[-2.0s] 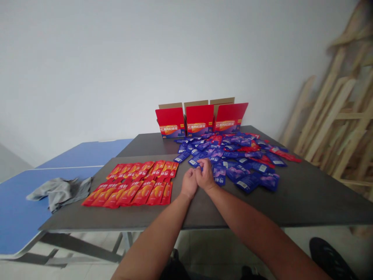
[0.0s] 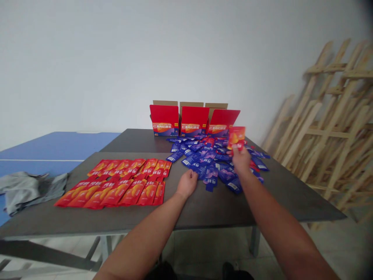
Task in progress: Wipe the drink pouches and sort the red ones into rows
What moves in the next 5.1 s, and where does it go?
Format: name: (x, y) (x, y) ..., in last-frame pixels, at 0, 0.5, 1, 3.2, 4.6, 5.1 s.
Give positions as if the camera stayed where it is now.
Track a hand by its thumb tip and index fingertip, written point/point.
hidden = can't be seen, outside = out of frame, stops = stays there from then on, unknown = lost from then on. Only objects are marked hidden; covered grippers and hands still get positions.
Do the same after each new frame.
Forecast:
red drink pouch: (237, 138) (192, 151) (183, 155) hidden hidden hidden
red drink pouch: (254, 166) (254, 166) (254, 166) (254, 166) hidden (261, 159)
left hand: (196, 173)/(194, 179) (190, 167)/(193, 171) (194, 170)/(195, 170) (170, 171)/(163, 178) (198, 176)/(193, 181) (198, 176)/(194, 181)
right hand: (235, 144)/(232, 146) (192, 159)/(191, 163) (188, 163)/(187, 165) (190, 163)/(187, 165) unknown

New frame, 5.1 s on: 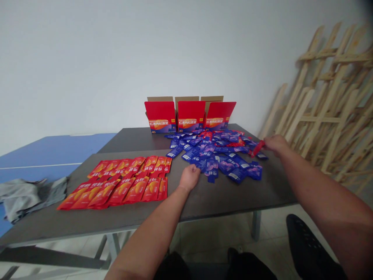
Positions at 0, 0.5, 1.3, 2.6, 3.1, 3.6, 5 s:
red drink pouch: (258, 148) (184, 156) (193, 151) (125, 162) hidden hidden hidden
left hand: (198, 169)/(194, 174) (183, 160)/(189, 163) (192, 162)/(186, 156) (128, 167)/(124, 162) unknown
right hand: (264, 136)/(265, 142) (196, 155)/(193, 156) (194, 158)/(189, 162) (192, 165)/(186, 169) stops

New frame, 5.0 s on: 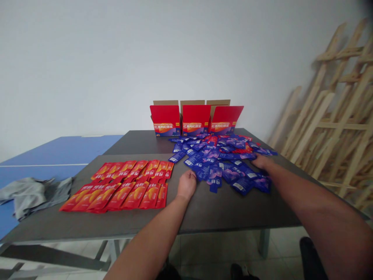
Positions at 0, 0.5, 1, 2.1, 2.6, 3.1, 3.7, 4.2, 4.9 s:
red drink pouch: hidden hidden (261, 152) (184, 156) (172, 153) (114, 152) (115, 166) hidden hidden
left hand: (191, 177)/(196, 179) (192, 176)/(196, 179) (193, 176)/(197, 179) (189, 167)/(179, 161) (180, 157)/(167, 149) (119, 163)/(112, 158) (119, 173)/(112, 171) (131, 159)/(128, 162) (188, 168)/(191, 174)

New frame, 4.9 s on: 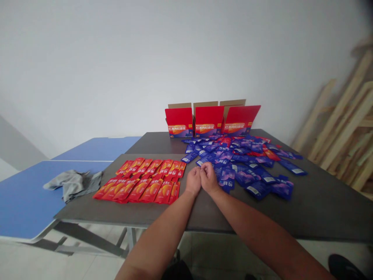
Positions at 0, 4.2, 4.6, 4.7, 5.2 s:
right hand: (201, 171)/(202, 169) (197, 173)/(198, 178) (196, 174)/(198, 178) (196, 173)/(199, 178) (204, 167)/(206, 170)

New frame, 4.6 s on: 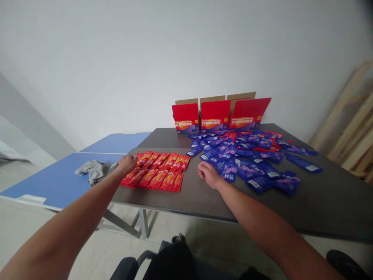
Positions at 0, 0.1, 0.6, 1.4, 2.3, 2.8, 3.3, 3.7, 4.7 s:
red drink pouch: (262, 149) (262, 149) (262, 149) hidden hidden (254, 145) (221, 136) (202, 148) (202, 164)
left hand: (141, 158)/(137, 164) (153, 155)/(151, 161) (202, 163)/(201, 167) (207, 166)/(205, 171) (210, 168)/(207, 172) (209, 167)/(207, 172) (208, 166)/(207, 170) (202, 162)/(207, 163) (200, 159)/(200, 159)
right hand: (198, 166)/(201, 170) (198, 166)/(201, 170) (206, 160)/(208, 163) (241, 146)/(253, 148) unknown

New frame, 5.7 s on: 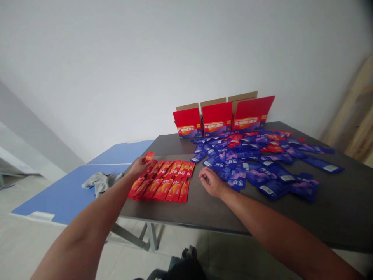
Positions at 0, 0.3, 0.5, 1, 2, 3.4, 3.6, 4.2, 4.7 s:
red drink pouch: (149, 158) (143, 163) (144, 164) (145, 164) hidden hidden hidden hidden hidden
bunch of red drink pouches: (235, 141) (235, 141) (235, 141) (235, 141) (235, 141) (238, 137) (243, 133) (209, 160) (209, 158)
left hand: (156, 162)/(153, 162) (147, 168)/(144, 170) (147, 169)/(145, 172) unknown
right hand: (202, 180)/(200, 178) (203, 182)/(200, 181) (203, 183)/(200, 182) (204, 183)/(200, 182) (222, 158)/(223, 156) (242, 139)/(243, 138) (246, 135)/(247, 131) (216, 163)/(218, 160) (218, 160)/(219, 158)

